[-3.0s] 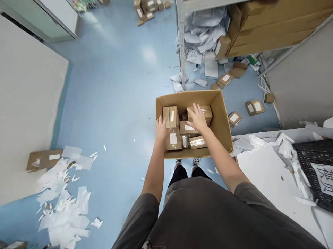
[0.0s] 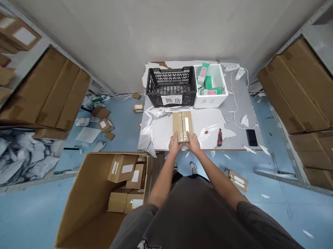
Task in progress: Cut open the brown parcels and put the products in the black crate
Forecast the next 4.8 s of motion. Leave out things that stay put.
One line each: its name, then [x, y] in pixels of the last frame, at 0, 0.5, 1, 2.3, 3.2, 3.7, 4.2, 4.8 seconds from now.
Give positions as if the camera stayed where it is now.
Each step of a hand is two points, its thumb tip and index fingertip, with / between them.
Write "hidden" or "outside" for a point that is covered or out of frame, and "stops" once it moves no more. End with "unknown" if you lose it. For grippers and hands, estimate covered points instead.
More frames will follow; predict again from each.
small taped brown parcel: [183, 127] [183, 128] [182, 129] [184, 126] [184, 128] [186, 117] [184, 126] [184, 130]
left hand: [181, 144]/[177, 132] [178, 145]/[177, 133] [177, 123]/[170, 115] [179, 131]/[176, 124] [179, 122]/[172, 115] [184, 133]/[181, 123] [177, 125]/[174, 119] [184, 147]/[181, 133]
right hand: [186, 143]/[187, 132] [189, 144]/[190, 133] [189, 122]/[193, 114] [190, 127]/[190, 119] [190, 119]/[192, 112] [192, 131]/[193, 120] [191, 122]/[191, 117] [190, 143]/[190, 131]

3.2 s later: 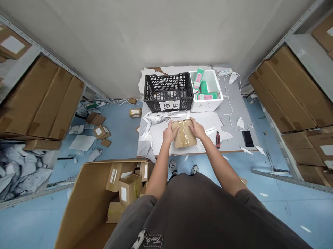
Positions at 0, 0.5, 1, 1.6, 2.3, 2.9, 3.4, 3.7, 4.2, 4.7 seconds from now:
small taped brown parcel: [184, 133] [184, 122] [184, 131] [183, 135] [183, 131] [179, 132] [182, 130] [179, 131] [177, 130] [178, 133]
left hand: [178, 128]/[171, 120] [183, 137]/[180, 128] [176, 131]/[174, 125] [184, 152]/[180, 138] [183, 147]/[173, 136] [179, 149]/[174, 139] [181, 147]/[174, 139] [179, 148]/[172, 136] [181, 147]/[173, 136] [175, 150]/[167, 139]
right hand: [189, 124]/[191, 117] [192, 135]/[191, 125] [190, 127]/[190, 122] [189, 147]/[189, 135] [184, 147]/[178, 138] [187, 148]/[188, 138] [182, 147]/[177, 139] [188, 147]/[186, 137] [185, 145]/[184, 137] [184, 151]/[181, 141]

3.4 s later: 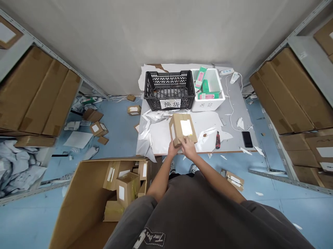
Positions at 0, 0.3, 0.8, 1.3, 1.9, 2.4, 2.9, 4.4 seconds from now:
small taped brown parcel: [183, 129] [180, 130] stops
left hand: [181, 146]/[174, 138] [180, 147]/[173, 135] [181, 146]/[173, 135] [175, 149]/[167, 138] [180, 147]/[168, 137] [177, 149]/[170, 136] [176, 148]/[171, 137] [186, 147]/[175, 138]
right hand: [183, 147]/[178, 138] [188, 147]/[187, 136] [186, 145]/[185, 136] [185, 150]/[182, 140] [185, 146]/[182, 138] [186, 148]/[184, 138] [185, 149]/[183, 139] [218, 139]/[219, 140]

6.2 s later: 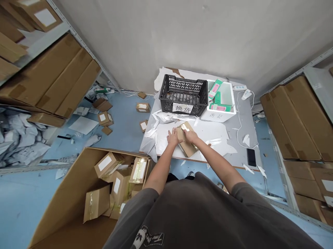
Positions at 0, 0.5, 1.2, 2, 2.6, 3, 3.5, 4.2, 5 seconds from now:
red and black utility knife: [185, 132] [197, 150] [208, 155] [205, 147] [203, 150] [209, 151] [205, 148] [204, 147] [207, 147]
left hand: [185, 140]/[177, 128] [185, 139]/[177, 128] [187, 146]/[189, 138] [193, 155]/[193, 142] [192, 156]/[193, 143] [192, 144]/[194, 136] [191, 142]/[191, 136] stops
right hand: [186, 140]/[185, 132] [202, 158]/[198, 151] [210, 159]/[208, 152] [206, 146]/[204, 148] [204, 149]/[205, 154] [212, 151]/[211, 155] [206, 150]/[205, 147] [204, 148]/[204, 146] [208, 150]/[207, 147]

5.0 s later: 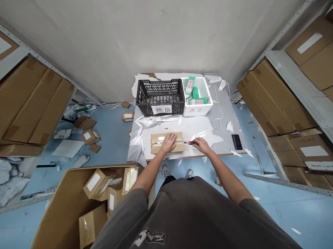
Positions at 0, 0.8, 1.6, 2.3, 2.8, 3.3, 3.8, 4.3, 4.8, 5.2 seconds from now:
red and black utility knife: [192, 142] [187, 143] [186, 141] [187, 141] [186, 142] [186, 142] [186, 139] [193, 139] [181, 143] [180, 133]
left hand: [174, 142]/[176, 135] [173, 141]/[175, 136] [172, 141]/[174, 135] [173, 141]/[174, 136] [176, 140]/[174, 132] [175, 140]/[174, 133] [176, 141]/[174, 133] [176, 141]/[174, 132] [165, 147]/[163, 138] [167, 148]/[160, 144]
right hand: [193, 145]/[192, 142] [188, 144]/[187, 142] [188, 143]/[187, 140] [188, 143]/[187, 141] [186, 144]/[187, 141] [186, 144]/[187, 141] [187, 141]/[187, 139] [192, 141]/[193, 139] [179, 144]/[182, 142] [175, 137]/[179, 135]

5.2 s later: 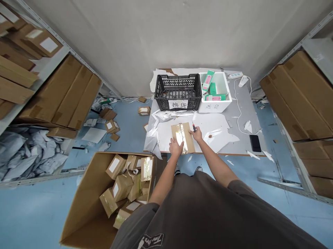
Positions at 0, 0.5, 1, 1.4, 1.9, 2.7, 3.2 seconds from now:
red and black utility knife: [195, 129] [195, 139] [201, 132] [199, 138] [200, 138] [199, 142] [204, 139]
left hand: [181, 142]/[174, 137] [180, 149]/[186, 144] [190, 149]/[187, 136] [191, 147]/[187, 135] [191, 148]/[187, 135] [191, 148]/[187, 135] [186, 137]/[185, 129]
right hand: [190, 131]/[194, 130] [191, 142]/[195, 139] [197, 132]/[198, 134] [198, 138]/[198, 138] [198, 138]/[199, 139] [195, 142]/[198, 144] [202, 139]/[203, 141]

